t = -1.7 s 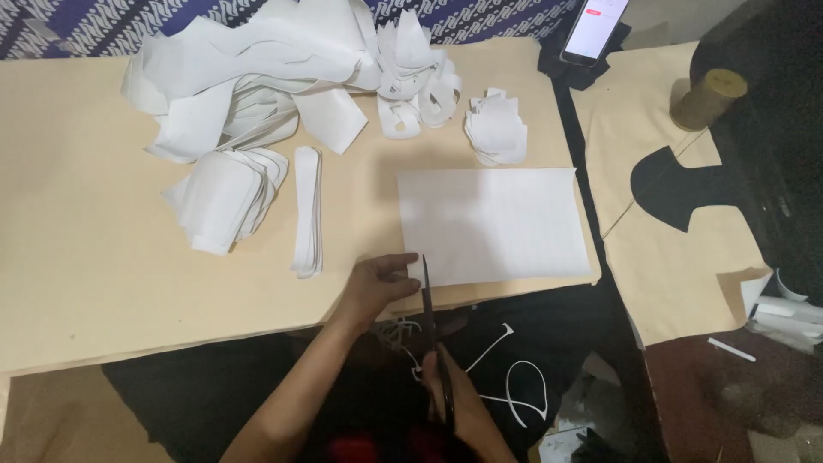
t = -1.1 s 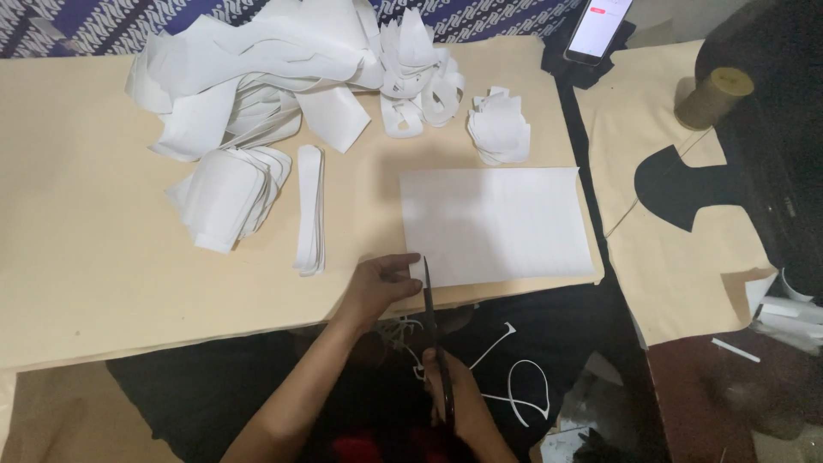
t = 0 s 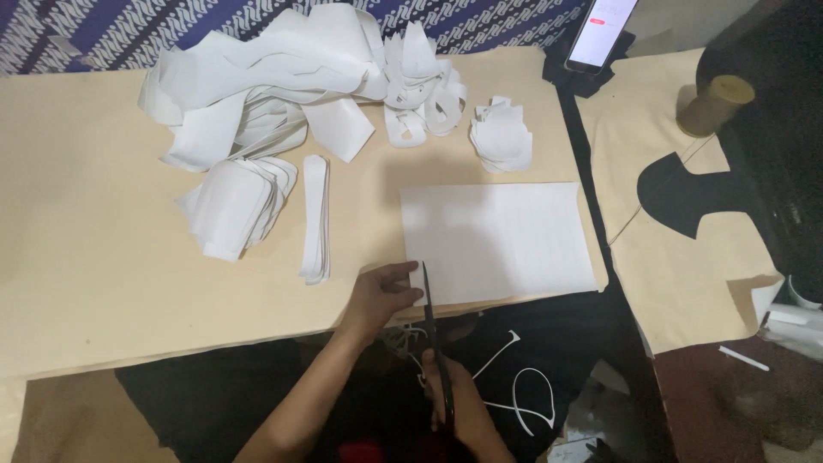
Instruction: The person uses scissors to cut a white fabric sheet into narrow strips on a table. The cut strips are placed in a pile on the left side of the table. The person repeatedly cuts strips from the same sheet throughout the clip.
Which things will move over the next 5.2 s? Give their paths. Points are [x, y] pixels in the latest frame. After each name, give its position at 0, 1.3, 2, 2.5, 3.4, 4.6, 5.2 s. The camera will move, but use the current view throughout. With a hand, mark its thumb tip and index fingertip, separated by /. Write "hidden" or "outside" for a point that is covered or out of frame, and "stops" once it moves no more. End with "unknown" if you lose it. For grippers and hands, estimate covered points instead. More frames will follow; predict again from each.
black scissors: [433, 342] [431, 334] [430, 320] [430, 309] [427, 296] [432, 263] [436, 266]
left hand: [422, 292]/[417, 264] [416, 264]/[409, 237] [419, 269]/[410, 240] [414, 253]/[404, 224] [409, 233]/[400, 204] [418, 241]/[411, 204] [425, 222]/[410, 243]
right hand: [424, 344]/[414, 381] [416, 334]/[415, 372] [423, 321]/[417, 350] [421, 301]/[411, 359] [426, 304]/[419, 329] [428, 260]/[422, 296] [440, 281]/[424, 298]

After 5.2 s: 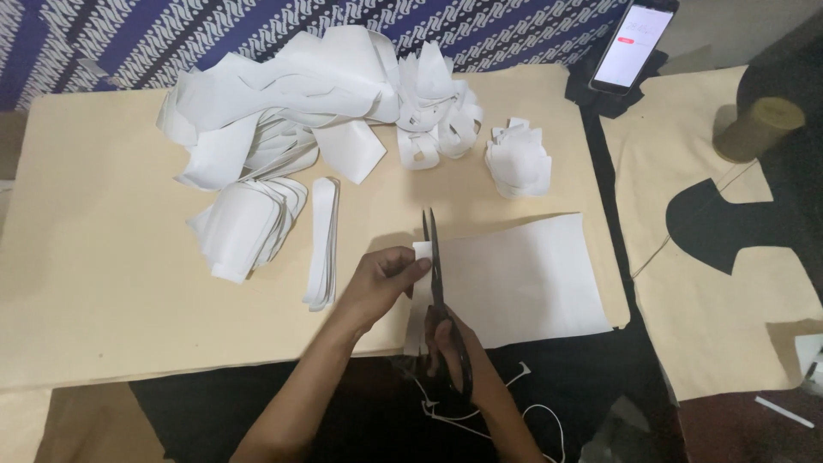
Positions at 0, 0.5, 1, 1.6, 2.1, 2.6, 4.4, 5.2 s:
black scissors: [440, 304] [444, 313] [452, 320] [456, 324] [447, 321] [447, 325] [456, 323] [457, 323]
narrow white fabric strip: [419, 298] [401, 302] [400, 268] [411, 246] [393, 234] [408, 234] [431, 231] [436, 234]
left hand: [429, 261]/[411, 282] [422, 256]/[421, 272] [423, 259]/[423, 274] [403, 222]/[403, 218] [438, 258]/[428, 245] [433, 260]/[420, 243] [438, 272]/[438, 226] [443, 279]/[442, 223]
right hand: [443, 323]/[427, 335] [451, 332]/[431, 347] [455, 344]/[445, 359] [462, 348]/[449, 371] [445, 336]/[428, 341] [446, 348]/[435, 365] [440, 336]/[443, 352] [437, 350]/[439, 353]

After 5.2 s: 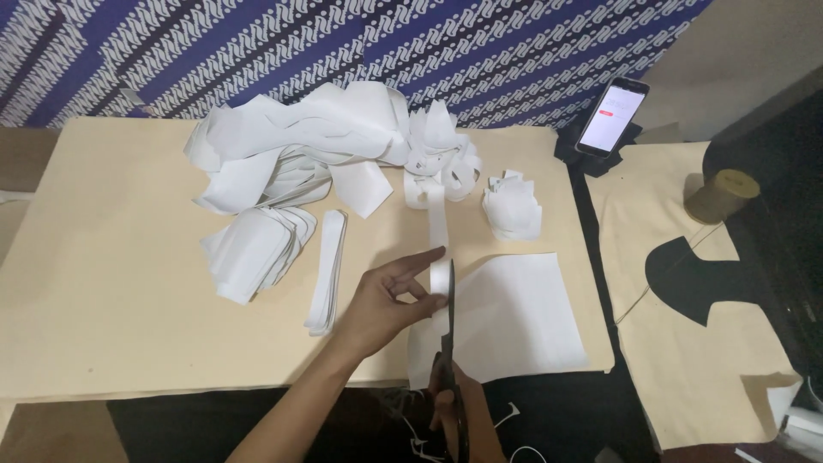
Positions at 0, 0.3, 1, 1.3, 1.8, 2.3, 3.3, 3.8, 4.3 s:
narrow white fabric strip: [438, 261] [439, 258] [440, 274] [442, 275] [442, 293] [444, 303] [445, 315] [450, 322] [408, 338]
left hand: [443, 302]/[443, 252] [444, 302]/[443, 251] [442, 296]/[445, 246] [444, 295]/[446, 245] [442, 282]/[445, 230] [447, 293]/[449, 241] [449, 300]/[447, 244] [454, 325]/[460, 268] [448, 278]/[442, 291]
right hand: [428, 381]/[428, 386] [417, 365]/[425, 376] [437, 400]/[443, 395] [433, 380]/[441, 387] [437, 373]/[435, 402] [425, 380]/[441, 375] [439, 374]/[437, 366] [425, 360]/[444, 386] [435, 368]/[431, 379]

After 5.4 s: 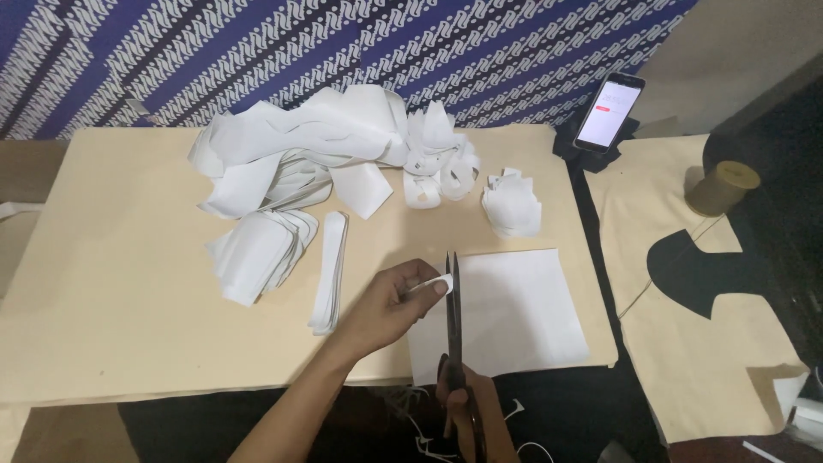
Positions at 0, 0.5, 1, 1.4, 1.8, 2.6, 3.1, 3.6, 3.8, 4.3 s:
black scissors: [455, 361] [456, 361] [463, 373] [516, 366] [483, 375] [497, 375] [494, 380] [589, 392] [547, 402] [477, 382]
white fabric sheet: [498, 313] [498, 313] [498, 313] [498, 313] [498, 313] [498, 313] [494, 319] [495, 317] [444, 289] [446, 260]
narrow white fabric strip: [420, 286] [419, 290] [410, 291] [314, 274] [331, 266] [338, 251] [330, 273] stops
left hand: [444, 283]/[442, 296] [444, 295]/[443, 305] [426, 314]/[417, 318] [318, 265]/[338, 247] [333, 244]/[322, 258] [345, 258]/[328, 251] [424, 283]/[408, 275] [458, 291]/[480, 272] [464, 284]/[466, 282] [470, 274]/[476, 245]
right hand: [454, 386]/[439, 395] [464, 389]/[438, 400] [461, 414]/[480, 438] [509, 388]/[505, 402] [488, 387]/[476, 411] [490, 405]/[493, 415] [485, 404]/[485, 422] [561, 452]/[521, 435] [513, 450]/[506, 420] [468, 424]/[456, 404]

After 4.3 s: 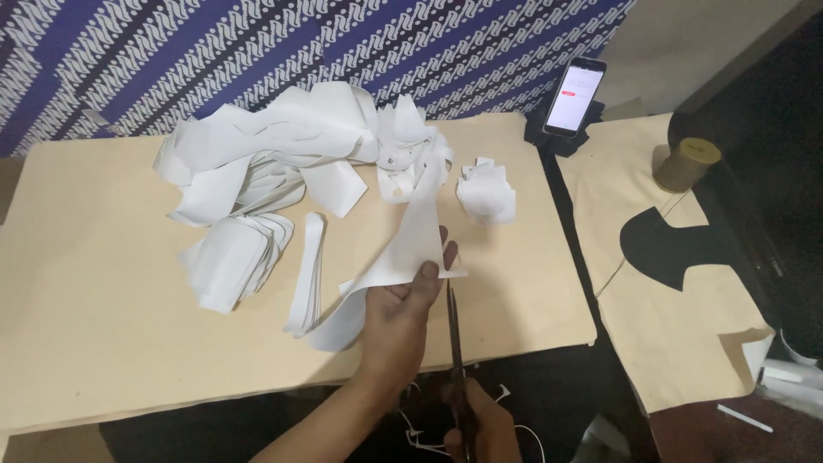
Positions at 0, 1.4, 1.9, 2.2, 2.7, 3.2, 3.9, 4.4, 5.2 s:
black scissors: [458, 370] [631, 380] [521, 359] [437, 401] [412, 390] [407, 386] [408, 387] [408, 388] [415, 382]
white fabric sheet: [405, 251] [482, 265] [461, 274] [463, 272] [463, 274] [462, 274] [464, 276] [463, 276] [464, 283]
left hand: [432, 263]/[439, 234] [432, 237]/[420, 244] [392, 301]/[392, 262] [394, 314]/[395, 297] [397, 330]/[395, 306] stops
right hand: [451, 411]/[439, 394] [626, 397]/[557, 398] [506, 393]/[516, 389] [439, 418]/[427, 433] [409, 401]/[409, 395] [399, 400]/[399, 394] [398, 388]/[390, 416] [396, 387]/[393, 413] [402, 399]/[410, 438]

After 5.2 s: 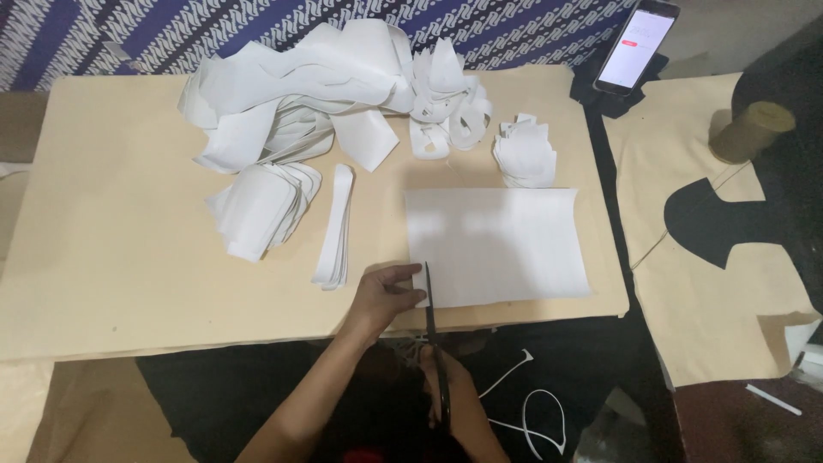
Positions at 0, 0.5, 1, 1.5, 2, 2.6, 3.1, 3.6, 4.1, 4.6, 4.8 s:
black scissors: [432, 340] [430, 336] [430, 335] [428, 327] [424, 324] [423, 312] [421, 311] [417, 287] [413, 287] [410, 269] [411, 270]
white fabric sheet: [496, 244] [492, 249] [491, 252] [484, 251] [479, 254] [480, 254] [477, 251] [477, 245] stops
left hand: [424, 294]/[419, 267] [421, 282]/[416, 257] [420, 288]/[414, 261] [412, 273]/[406, 247] [406, 276]/[399, 250] [404, 263]/[397, 237] [401, 253]/[392, 222] [397, 244]/[389, 217] [395, 242]/[386, 212] [395, 245]/[385, 208] [394, 242]/[383, 204]
right hand: [418, 355]/[424, 391] [423, 392]/[433, 404] [422, 386]/[428, 392] [425, 370]/[431, 383] [419, 324]/[412, 359] [416, 300]/[409, 340] [412, 302]/[413, 343] [411, 278]/[416, 319] [403, 280]/[413, 322] [402, 264]/[410, 306] [402, 265]/[409, 306]

